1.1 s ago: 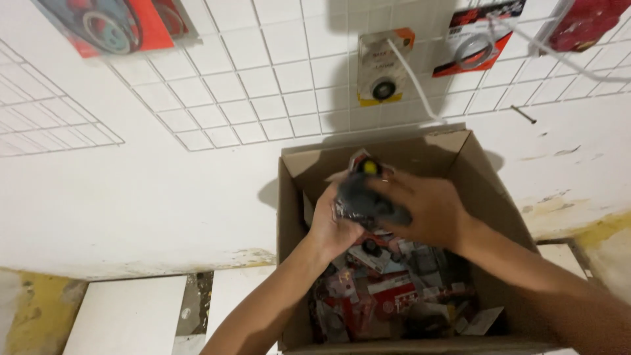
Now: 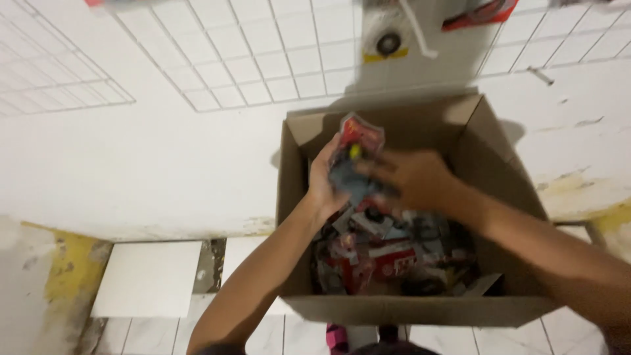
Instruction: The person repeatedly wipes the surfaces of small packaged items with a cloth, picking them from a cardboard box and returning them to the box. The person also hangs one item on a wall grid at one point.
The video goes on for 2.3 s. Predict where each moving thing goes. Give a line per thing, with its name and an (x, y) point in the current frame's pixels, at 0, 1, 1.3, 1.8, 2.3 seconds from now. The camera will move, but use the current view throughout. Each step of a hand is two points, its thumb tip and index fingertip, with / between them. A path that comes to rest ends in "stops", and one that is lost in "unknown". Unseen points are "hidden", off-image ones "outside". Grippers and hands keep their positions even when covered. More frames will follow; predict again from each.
dark gray cloth: (355, 177) (357, 181) (373, 150) (355, 196) (371, 154)
red and clear plastic package: (355, 148) (358, 147) (354, 161) (374, 160) (360, 176)
left hand: (335, 136)/(357, 139) (337, 136)/(362, 139) (339, 132)/(366, 135) (359, 148)/(374, 148) (355, 146)/(376, 148)
right hand: (377, 195)/(361, 158) (380, 200)/(362, 165) (374, 182)/(369, 141) (378, 194)/(361, 176) (381, 174)/(374, 139)

